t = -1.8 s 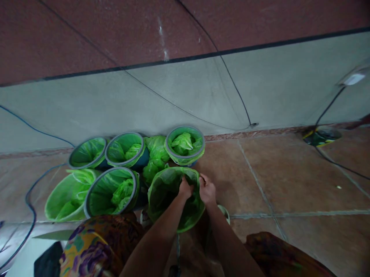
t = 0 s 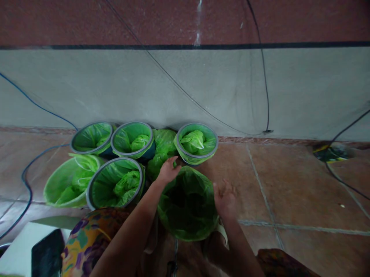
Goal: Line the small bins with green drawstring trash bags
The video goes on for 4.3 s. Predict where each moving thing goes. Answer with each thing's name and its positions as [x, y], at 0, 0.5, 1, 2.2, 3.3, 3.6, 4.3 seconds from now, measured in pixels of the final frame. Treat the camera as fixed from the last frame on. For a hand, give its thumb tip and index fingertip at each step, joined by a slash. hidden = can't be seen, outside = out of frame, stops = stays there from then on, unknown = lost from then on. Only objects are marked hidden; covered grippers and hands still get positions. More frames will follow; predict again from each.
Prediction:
left hand: [179, 166]/[179, 157] [175, 176]/[179, 178] [180, 171]/[181, 166] [181, 170]/[182, 172] [181, 171]/[179, 160] [185, 168]/[183, 160] [178, 179]/[182, 179]
right hand: [215, 185]/[223, 180] [198, 174]/[196, 172] [195, 174]/[194, 165] [201, 168]/[199, 168] [209, 174]/[206, 175] [213, 177]/[219, 172] [204, 173]/[201, 172]

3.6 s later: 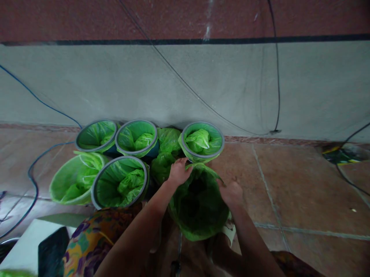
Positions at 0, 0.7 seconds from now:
left hand: [190, 168]/[188, 160] [183, 179]/[186, 179]
right hand: [220, 177]/[225, 172] [209, 173]/[207, 172]

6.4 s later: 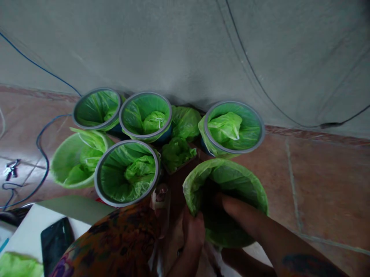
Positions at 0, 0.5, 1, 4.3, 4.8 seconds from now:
small brown bin: [227, 206] [220, 201] [219, 201] [217, 141] [217, 141]
green trash bag liner: [227, 194] [222, 193] [221, 201] [222, 126] [222, 126]
small blue bin: [232, 134] [232, 134] [232, 134] [232, 134] [293, 216]
gray bin rim ring: [234, 127] [234, 127] [234, 127] [234, 127] [296, 212]
crumpled green drawstring bag: [228, 128] [228, 128] [228, 128] [228, 128] [285, 204]
left hand: [198, 213]/[194, 203] [199, 209]/[195, 199] [195, 210]/[183, 201] [203, 137]/[197, 146] unknown

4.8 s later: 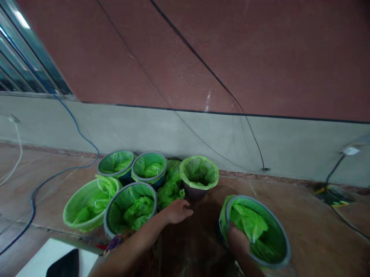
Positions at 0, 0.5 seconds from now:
small blue bin: [254, 232] [207, 236]
gray bin rim ring: [257, 230] [208, 232]
crumpled green drawstring bag: [251, 226] [205, 226]
right hand: [234, 232]/[229, 230] [189, 250]/[185, 243]

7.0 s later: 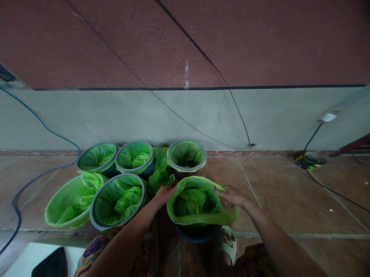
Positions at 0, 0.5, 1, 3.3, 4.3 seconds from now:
crumpled green drawstring bag: [197, 204] [196, 200] [196, 201] hidden [186, 215]
left hand: [176, 189]/[175, 196] [165, 187]/[169, 186] [165, 187]/[170, 187] unknown
right hand: [215, 190]/[218, 194] [219, 177]/[219, 183] [222, 174]/[223, 181] unknown

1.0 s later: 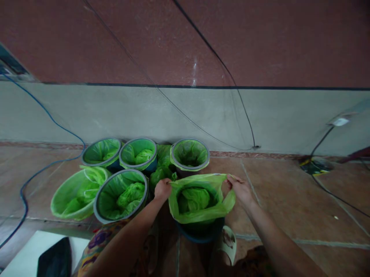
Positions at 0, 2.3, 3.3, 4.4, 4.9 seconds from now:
crumpled green drawstring bag: [199, 200] hidden [188, 213] hidden hidden

